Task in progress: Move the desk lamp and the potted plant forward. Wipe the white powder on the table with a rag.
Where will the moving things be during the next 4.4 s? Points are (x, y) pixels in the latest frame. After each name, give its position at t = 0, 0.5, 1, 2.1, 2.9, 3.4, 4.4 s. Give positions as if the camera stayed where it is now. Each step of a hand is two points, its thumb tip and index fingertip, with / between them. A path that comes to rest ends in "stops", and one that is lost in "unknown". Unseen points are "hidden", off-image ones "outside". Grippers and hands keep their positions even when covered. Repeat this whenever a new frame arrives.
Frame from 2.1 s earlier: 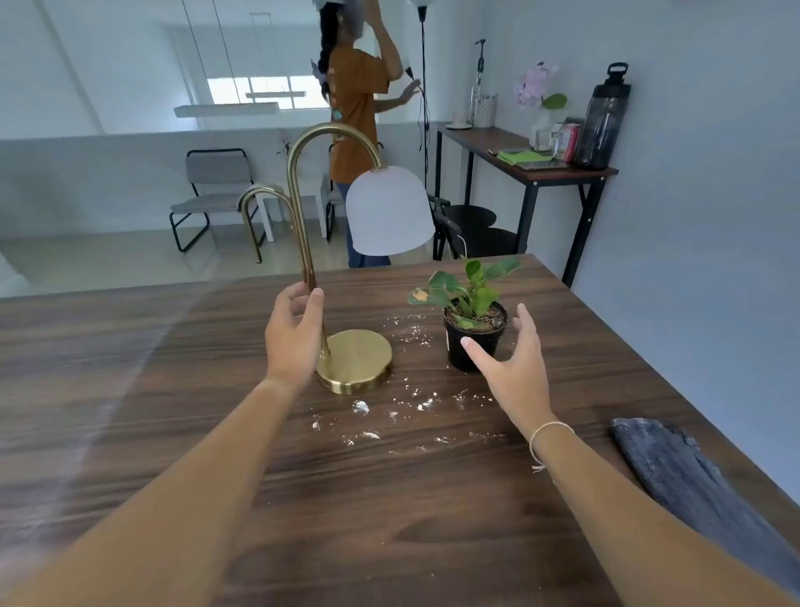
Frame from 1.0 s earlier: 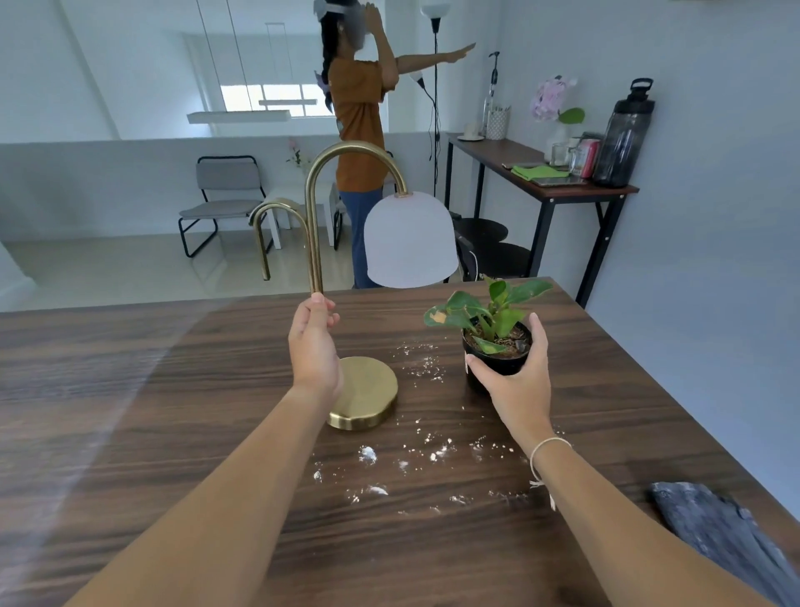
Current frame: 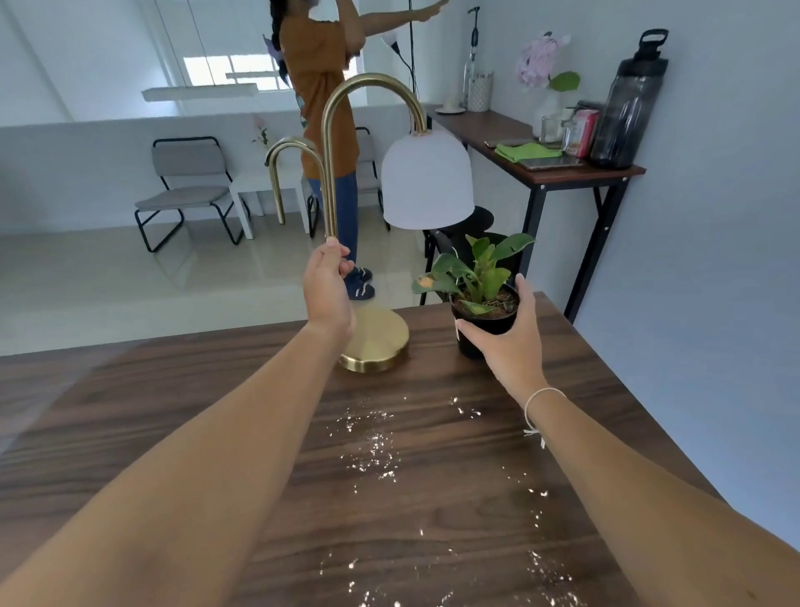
brass desk lamp with white shade: (330, 207) (322, 220) (330, 244) stops
dark gray rag: outside outside outside outside outside (525, 423) (479, 389)
left hand: (331, 242)/(348, 250) (327, 252)/(344, 258) (299, 285)/(293, 273) (386, 533)/(389, 493) (382, 536)/(387, 508) (255, 480)/(259, 453) (149, 494)/(172, 472)
right hand: (458, 320)/(516, 271) (455, 328)/(515, 282) (474, 353)/(553, 294) outside outside (472, 408)/(477, 427) (421, 404)/(427, 369)

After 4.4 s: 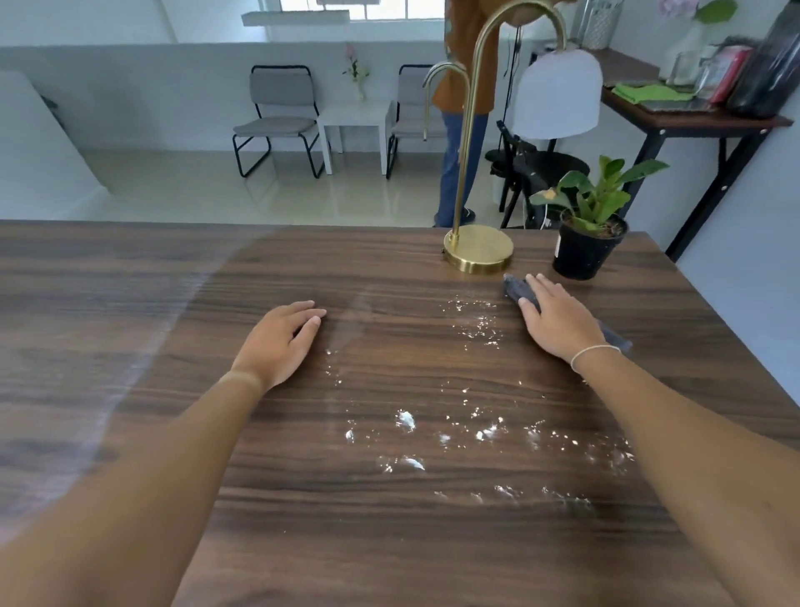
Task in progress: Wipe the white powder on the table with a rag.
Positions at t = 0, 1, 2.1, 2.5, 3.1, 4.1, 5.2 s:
dark gray rag: (562, 313) (403, 356) (412, 452) (406, 484) (476, 440) (570, 388) (366, 453)
left hand: (315, 321)/(324, 314) (300, 317)/(319, 319) (293, 331)/(313, 332) (356, 338)/(375, 335) (397, 352)/(417, 358) (392, 352)/(418, 360) (279, 372)/(307, 377)
right hand: (523, 299)/(530, 274) (393, 342)/(372, 316) (402, 434)/(377, 396) (380, 467)/(363, 419) (446, 419)/(433, 377) (538, 365)/(535, 334) (340, 428)/(329, 388)

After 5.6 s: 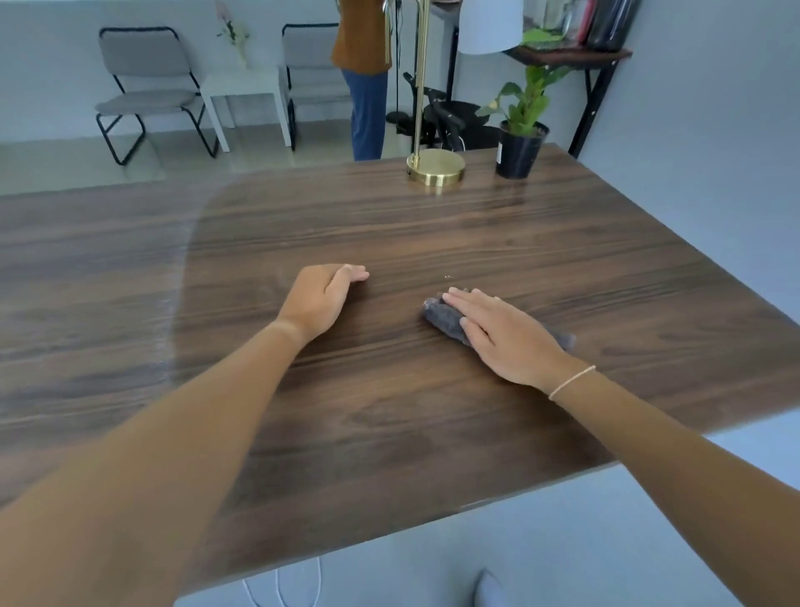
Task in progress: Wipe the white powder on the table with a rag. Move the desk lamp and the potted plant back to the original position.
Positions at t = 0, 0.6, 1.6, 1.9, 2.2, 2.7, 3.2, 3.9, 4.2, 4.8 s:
brass desk lamp with white shade: (420, 75) (420, 75) (420, 75) (420, 75) (420, 75) (420, 75) (420, 75) (420, 75) (420, 75) (421, 54)
dark gray rag: (492, 328) (553, 292) (544, 354) (615, 341) (445, 419) (697, 353) (744, 330) (714, 310) (702, 302) (702, 302)
left hand: (351, 274)/(369, 279) (386, 262)/(401, 267) (402, 264)/(385, 289) (403, 291)/(394, 311) (381, 306)/(391, 319) (445, 310)/(450, 318) (457, 278)/(464, 286) (430, 174)/(423, 199) (439, 152)/(442, 180) (430, 121)/(419, 126)
right hand: (461, 317)/(440, 291) (524, 278)/(513, 255) (513, 348)/(486, 314) (578, 321)/(568, 292) (411, 425)/(385, 386) (666, 333)/(647, 304) (712, 302)/(702, 281) (544, 164)/(562, 141) (527, 150)/(557, 128) (508, 149)/(540, 126)

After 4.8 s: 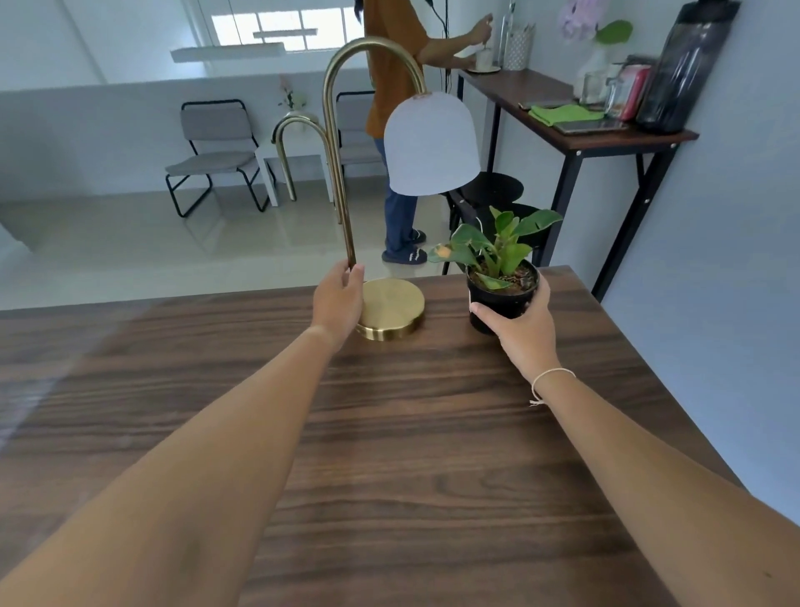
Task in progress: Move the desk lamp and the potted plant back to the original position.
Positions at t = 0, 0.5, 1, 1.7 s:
brass desk lamp with white shade: (340, 185) (321, 193) (203, 239) (119, 315)
small green plant in black pot: (500, 278) (495, 284) (453, 355) (446, 427)
left hand: (360, 265)/(357, 262) (338, 267)/(349, 274) (243, 324)/(263, 332) (183, 403)/(206, 406)
right hand: (472, 304)/(528, 266) (468, 308)/(521, 271) (423, 397)/(478, 333) (407, 477)/(478, 397)

